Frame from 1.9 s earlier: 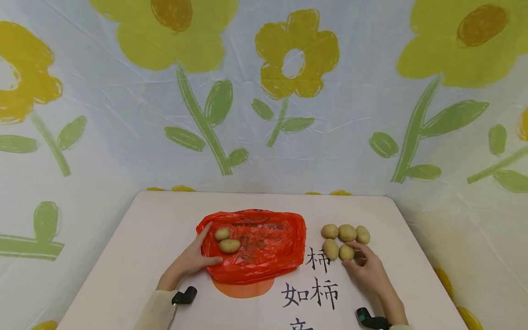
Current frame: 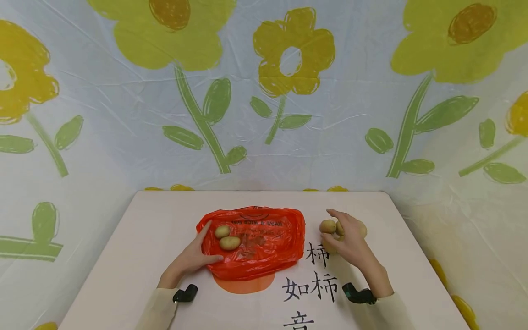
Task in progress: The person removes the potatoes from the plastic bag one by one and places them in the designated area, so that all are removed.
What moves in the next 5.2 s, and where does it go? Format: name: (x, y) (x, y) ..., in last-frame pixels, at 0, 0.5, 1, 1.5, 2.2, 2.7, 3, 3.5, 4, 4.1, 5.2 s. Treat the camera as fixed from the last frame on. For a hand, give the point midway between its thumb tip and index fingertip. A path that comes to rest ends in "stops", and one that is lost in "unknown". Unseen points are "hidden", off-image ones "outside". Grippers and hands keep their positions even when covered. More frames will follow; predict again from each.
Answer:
pale yellow potato: (222, 231) (222, 231) (222, 231) (222, 231) (222, 231) (222, 231) (222, 231) (222, 231) (227, 230) (230, 230) (241, 231)
right hand: (326, 224) (293, 219) (269, 216) (239, 217) (229, 226) (226, 228) (224, 228) (223, 231) (227, 230) (229, 230) (242, 233)

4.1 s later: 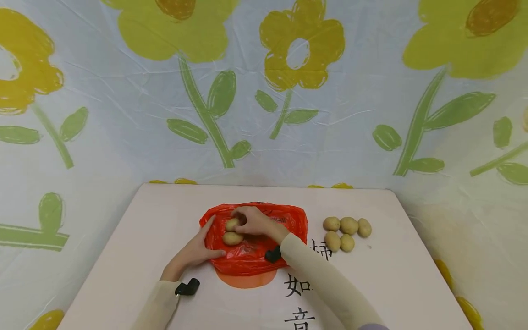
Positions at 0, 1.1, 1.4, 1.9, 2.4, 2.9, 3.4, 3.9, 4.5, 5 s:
pale yellow potato: (233, 225) (244, 226) (243, 226) (245, 226) (246, 228) (246, 228) (247, 227) (245, 227) (251, 222) (277, 220)
right hand: (232, 225) (245, 228) (243, 227) (242, 229) (243, 230) (243, 231) (244, 230) (243, 231) (249, 225) (276, 223)

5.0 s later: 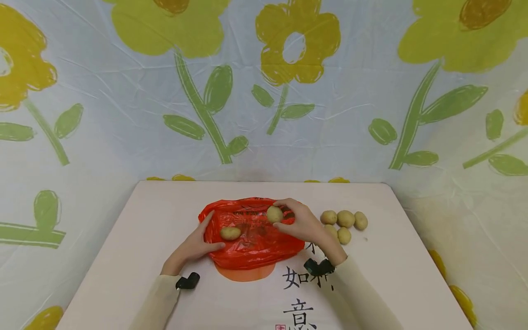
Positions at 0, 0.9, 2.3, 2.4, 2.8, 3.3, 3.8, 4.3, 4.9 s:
pale yellow potato: (275, 214) (316, 222) (348, 228) (349, 228) (353, 231) (355, 234) stops
right hand: (274, 217) (317, 224) (350, 229) (352, 230) (355, 231) (358, 233) (359, 236) stops

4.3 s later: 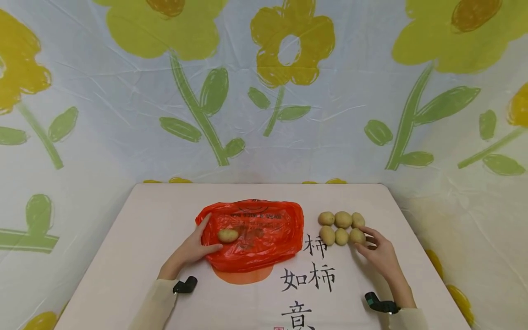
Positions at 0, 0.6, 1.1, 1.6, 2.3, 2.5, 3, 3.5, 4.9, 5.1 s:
right hand: (359, 237) (359, 239) (359, 238) (358, 238) (362, 231) (362, 225) (341, 220) (318, 206) (248, 217) (242, 216)

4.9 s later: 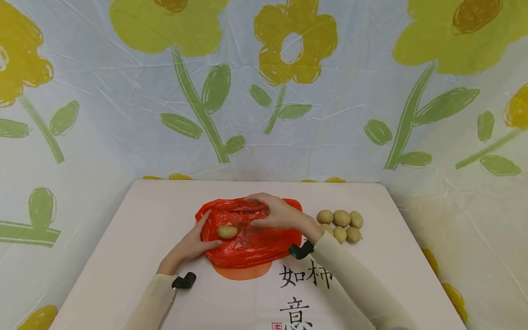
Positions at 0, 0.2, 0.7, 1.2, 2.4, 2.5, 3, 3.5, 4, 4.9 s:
oblong yellow potato: (227, 232) (227, 232) (227, 232) (227, 232) (226, 231) (226, 231) (227, 231) (227, 231) (230, 224) (251, 220)
right hand: (248, 213) (242, 212) (233, 214) (227, 220) (222, 229) (223, 230) (225, 232) (225, 234) (228, 226) (251, 222)

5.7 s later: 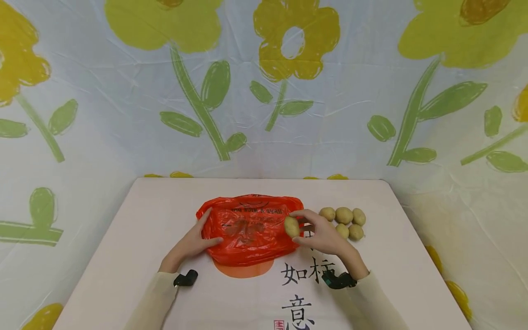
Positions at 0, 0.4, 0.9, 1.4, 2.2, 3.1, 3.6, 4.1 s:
oblong yellow potato: (291, 226) (304, 232) (313, 238) (315, 242) (320, 250) (320, 249) (320, 246) (322, 245)
right hand: (292, 229) (305, 236) (314, 240) (316, 245) (320, 253) (320, 252) (322, 249) (326, 251)

